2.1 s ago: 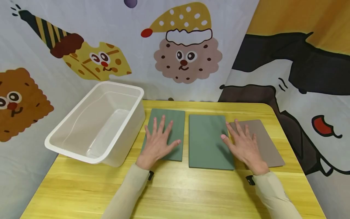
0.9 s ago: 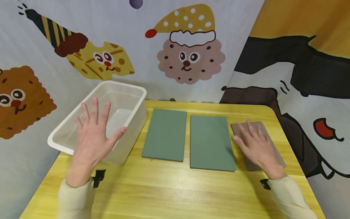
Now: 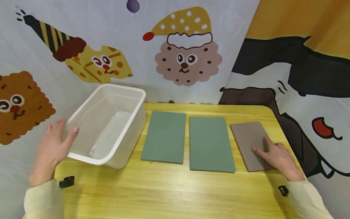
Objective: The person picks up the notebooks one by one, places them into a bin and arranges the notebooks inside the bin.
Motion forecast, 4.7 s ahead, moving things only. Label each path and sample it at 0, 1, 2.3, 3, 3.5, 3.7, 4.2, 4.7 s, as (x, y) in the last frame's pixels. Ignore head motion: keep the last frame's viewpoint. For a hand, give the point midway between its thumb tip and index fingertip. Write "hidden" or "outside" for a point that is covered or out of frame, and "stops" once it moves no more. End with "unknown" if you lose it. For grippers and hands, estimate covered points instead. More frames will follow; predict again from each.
white plastic bin: (106, 125) (114, 122) (114, 122) (113, 122) (113, 122) (113, 122) (116, 122) (117, 122)
brown notebook: (255, 145) (257, 147) (227, 128) (163, 118) (130, 115) (124, 116) (114, 121) (111, 122)
left hand: (69, 124) (82, 121) stops
right hand: (262, 143) (263, 141) (247, 119) (182, 108) (147, 104) (138, 105) (122, 107) (119, 109)

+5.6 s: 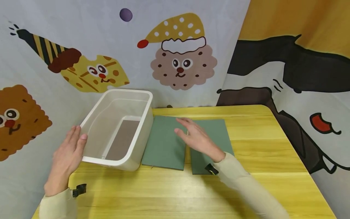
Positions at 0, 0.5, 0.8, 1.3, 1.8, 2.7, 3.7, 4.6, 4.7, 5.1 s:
green notebook: (212, 146) (212, 146) (211, 146) (208, 145) (207, 145) (205, 138) (176, 130) (130, 119) (127, 120) (120, 125)
right hand: (176, 124) (223, 134) (222, 139) (226, 135) (225, 130) (221, 127) (200, 114) (146, 107) (142, 107) (129, 111)

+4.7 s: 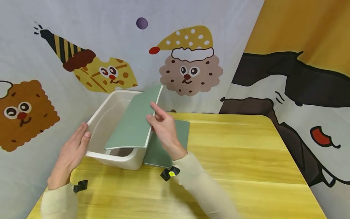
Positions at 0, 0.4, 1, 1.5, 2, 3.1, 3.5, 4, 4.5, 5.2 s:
green notebook: (136, 120) (129, 124) (119, 126) (117, 129) (122, 132) stops
green notebook: (166, 144) (166, 144) (166, 144) (166, 144) (166, 144) (166, 144) (164, 140) (163, 137) (173, 135) (173, 121)
right hand: (150, 109) (137, 111) (126, 112) (124, 115) (132, 113) (189, 136) (186, 138) (179, 139) (188, 134) (202, 121)

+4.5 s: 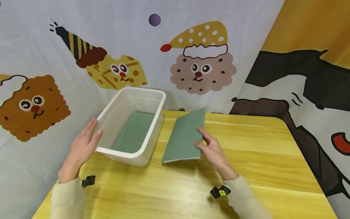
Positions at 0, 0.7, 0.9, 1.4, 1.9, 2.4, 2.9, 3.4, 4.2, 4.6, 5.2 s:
green notebook: (185, 137) (193, 125) (192, 119) (176, 114) (158, 113) (147, 115) (143, 118) (134, 120) (130, 122) (126, 122) (126, 124)
right hand: (197, 135) (213, 122) (215, 117) (201, 111) (175, 110) (160, 112) (153, 115) (145, 114) (138, 115) (134, 115) (130, 117)

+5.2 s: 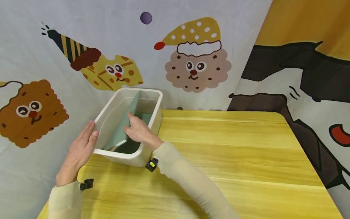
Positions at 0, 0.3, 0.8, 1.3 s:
green notebook: (121, 126) (130, 130) stops
right hand: (126, 119) (127, 119) (140, 125) (167, 129)

